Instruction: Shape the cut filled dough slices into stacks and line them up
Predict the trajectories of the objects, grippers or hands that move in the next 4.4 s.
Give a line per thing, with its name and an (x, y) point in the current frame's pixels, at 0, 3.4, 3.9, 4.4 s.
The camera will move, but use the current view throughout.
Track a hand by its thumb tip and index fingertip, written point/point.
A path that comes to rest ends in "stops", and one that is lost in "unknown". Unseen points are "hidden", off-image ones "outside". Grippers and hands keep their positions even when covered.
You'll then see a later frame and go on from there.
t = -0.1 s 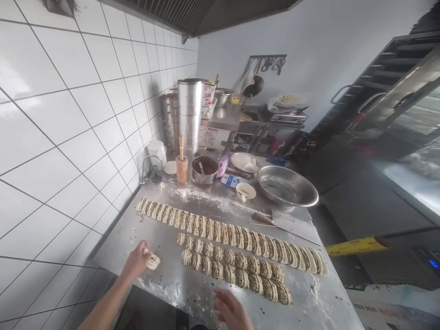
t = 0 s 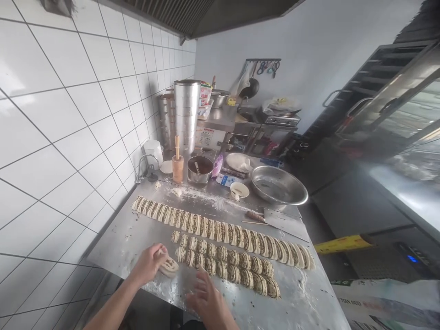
striped filled dough stack: (168, 266) (179, 259) stops
striped filled dough stack: (307, 258) (361, 286) outside outside
left hand: (166, 252)/(164, 256) (323, 306)/(318, 284) outside outside
right hand: (190, 295)/(196, 269) (394, 300)/(364, 290) outside outside

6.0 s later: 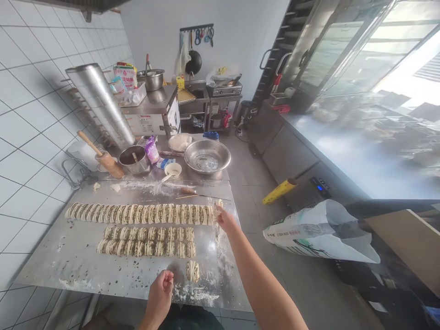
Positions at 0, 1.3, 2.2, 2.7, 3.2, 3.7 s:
striped filled dough stack: (218, 211) (168, 318) (181, 270) stops
striped filled dough stack: (210, 214) (210, 214) (207, 215) (207, 212) (175, 284) (169, 316)
left hand: (173, 276)/(174, 275) (155, 298)/(175, 299) (172, 266)/(170, 265) (173, 274)/(176, 272) (171, 267)/(182, 250) unknown
right hand: (217, 206)/(217, 209) outside (209, 211)/(207, 215) (211, 206)/(210, 209) (176, 298)/(167, 282) outside

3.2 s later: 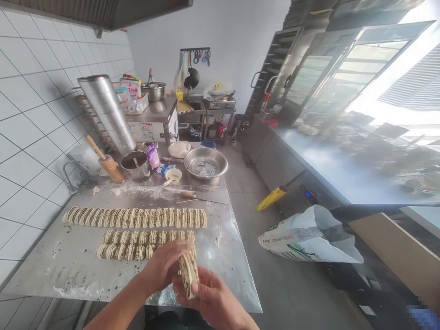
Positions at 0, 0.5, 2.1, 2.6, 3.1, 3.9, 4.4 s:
striped filled dough stack: (188, 273) (185, 299) (169, 271) stops
striped filled dough stack: (203, 218) (203, 218) (203, 218) (204, 216) (204, 214) (179, 289) (176, 281)
right hand: (192, 281)/(181, 271) (183, 320)/(176, 314) (204, 215)/(202, 219) unknown

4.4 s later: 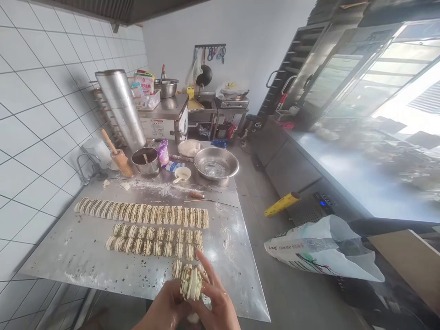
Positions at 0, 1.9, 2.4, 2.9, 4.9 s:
striped filled dough stack: (191, 283) (166, 268) stops
striped filled dough stack: (205, 218) hidden hidden (206, 209) (159, 305)
left hand: (203, 303)/(204, 308) (155, 275)/(155, 272) unknown

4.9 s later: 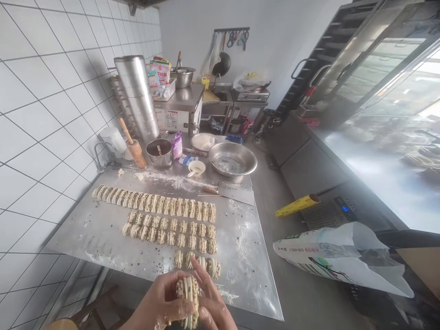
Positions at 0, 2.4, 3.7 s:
striped filled dough stack: (212, 214) (213, 196) (131, 268)
left hand: (193, 303)/(197, 284) (183, 241)/(184, 234) (127, 245)/(145, 253)
right hand: (197, 306)/(183, 303) (213, 200)/(212, 200) (142, 288)/(126, 279)

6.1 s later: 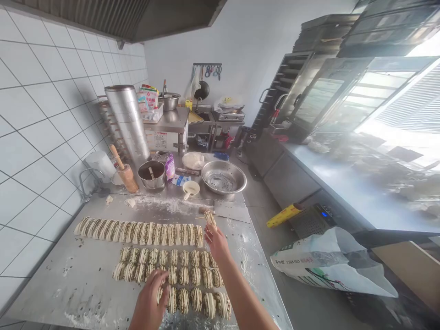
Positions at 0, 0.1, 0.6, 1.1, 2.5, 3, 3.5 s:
striped filled dough stack: (210, 220) (204, 229) outside outside (133, 294) (145, 292) hidden
striped filled dough stack: (199, 237) (199, 237) (199, 237) (199, 237) (199, 237) (200, 231) (200, 225)
left hand: (168, 282)/(169, 272) (171, 266)/(173, 250) (158, 313)/(177, 293) outside (142, 291)/(139, 286) unknown
right hand: (208, 222)/(208, 225) (204, 234)/(202, 235) outside outside/(156, 314) (198, 263)/(197, 265) unknown

